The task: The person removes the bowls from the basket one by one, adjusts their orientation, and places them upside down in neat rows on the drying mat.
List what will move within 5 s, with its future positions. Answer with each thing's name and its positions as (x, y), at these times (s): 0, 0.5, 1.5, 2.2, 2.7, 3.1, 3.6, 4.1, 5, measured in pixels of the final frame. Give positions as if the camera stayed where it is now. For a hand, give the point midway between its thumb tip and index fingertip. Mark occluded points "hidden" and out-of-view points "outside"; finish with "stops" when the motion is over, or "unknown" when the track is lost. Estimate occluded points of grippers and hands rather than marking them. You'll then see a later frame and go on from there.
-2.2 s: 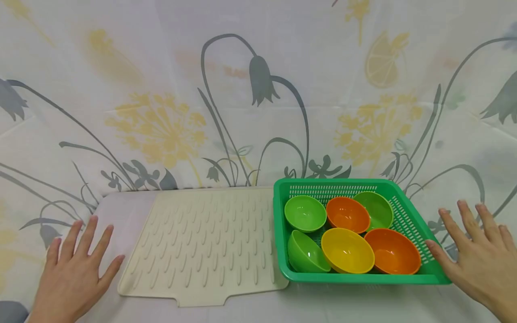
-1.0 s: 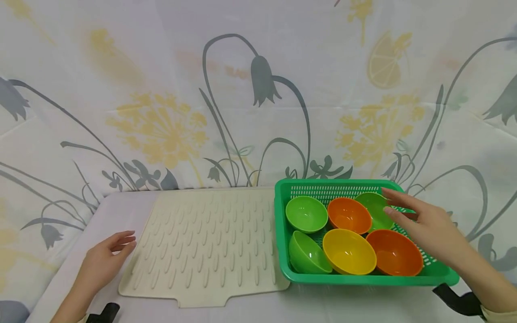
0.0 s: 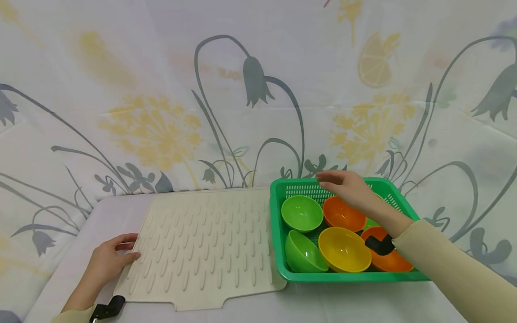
light green plastic bowl: (302, 214) (302, 214) (302, 214) (301, 213) (307, 208) (311, 205) (310, 207) (300, 213) (280, 234)
left hand: (143, 243) (143, 244) (142, 243) (142, 243) (142, 243) (143, 241) (151, 239) (188, 231) (255, 235)
right hand: (320, 180) (314, 189) (312, 198) (315, 197) (321, 193) (326, 192) (326, 194) (316, 200) (298, 217)

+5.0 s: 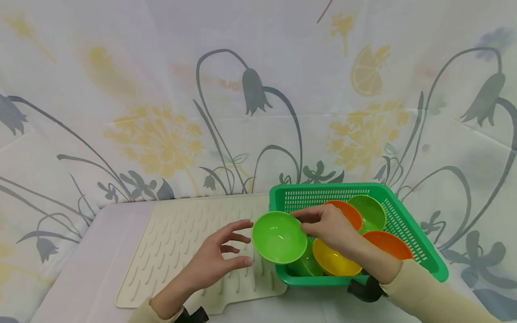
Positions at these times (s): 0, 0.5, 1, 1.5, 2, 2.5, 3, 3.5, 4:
light green plastic bowl: (279, 237) (268, 236) (261, 237) (255, 238) (251, 238) (244, 240) (241, 235) (241, 239) (239, 242)
left hand: (255, 238) (253, 236) (245, 235) (238, 238) (236, 237) (230, 241) (230, 244) (227, 245) (225, 244)
right hand: (297, 221) (289, 221) (282, 223) (277, 225) (275, 227) (266, 230) (261, 225) (260, 228) (256, 230)

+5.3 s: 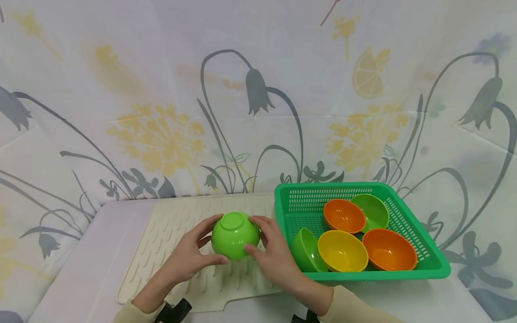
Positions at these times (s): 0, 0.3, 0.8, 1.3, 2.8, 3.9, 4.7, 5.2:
light green plastic bowl: (235, 235) (223, 234) (211, 227) (200, 219) (176, 211) stops
left hand: (229, 234) (220, 233) (207, 227) (198, 219) (175, 211) stops
right hand: (249, 230) (236, 229) (226, 221) (214, 215) (193, 218) (195, 196) (274, 180) (302, 212)

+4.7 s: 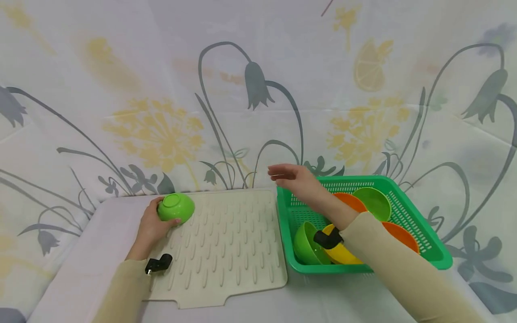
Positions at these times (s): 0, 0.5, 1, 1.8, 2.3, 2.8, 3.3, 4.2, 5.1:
light green plastic bowl: (309, 245) (309, 245) (309, 245) (309, 236) (309, 214) (310, 205) (313, 206) (296, 226) (275, 241)
left hand: (174, 208) (174, 208) (174, 208) (175, 209) (175, 208) (176, 208) (173, 204) (235, 220) (265, 242)
right hand: (274, 176) (303, 208) (303, 223) (306, 216) (311, 194) (320, 188) (322, 188) (303, 205) (287, 218)

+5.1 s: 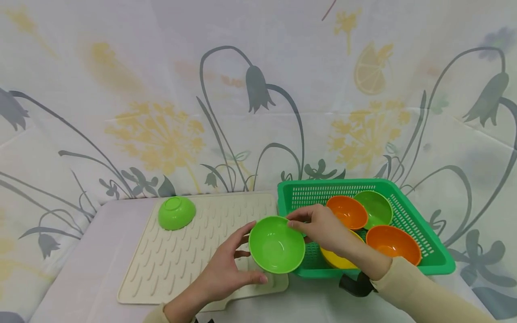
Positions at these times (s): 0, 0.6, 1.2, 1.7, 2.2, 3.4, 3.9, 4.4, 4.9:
light green plastic bowl: (276, 244) (262, 239) (253, 237) (251, 234) (248, 234) (250, 229) (242, 236) (230, 240) (226, 238)
left hand: (266, 245) (253, 238) (243, 237) (238, 236) (237, 236) (239, 232) (237, 237) (228, 240) (225, 236)
right hand: (289, 221) (280, 221) (274, 224) (273, 224) (271, 221) (266, 221) (253, 230) (240, 235) (238, 233)

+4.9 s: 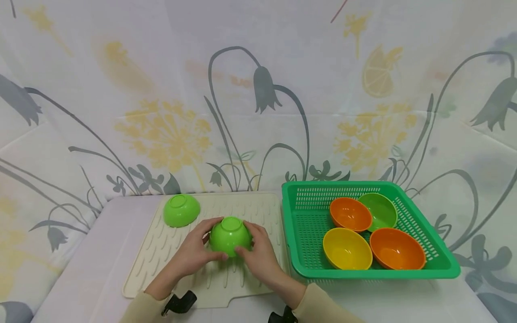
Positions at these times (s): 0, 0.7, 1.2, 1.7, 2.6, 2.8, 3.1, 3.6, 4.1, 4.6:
light green plastic bowl: (230, 237) (226, 220) (226, 213) (224, 210) (223, 210) (221, 210) (220, 209) (222, 210) stops
left hand: (230, 235) (224, 219) (224, 210) stops
right hand: (243, 232) (239, 217) (239, 210) (240, 209) (238, 211) (234, 207) (227, 201) (230, 193) (266, 182) (306, 186)

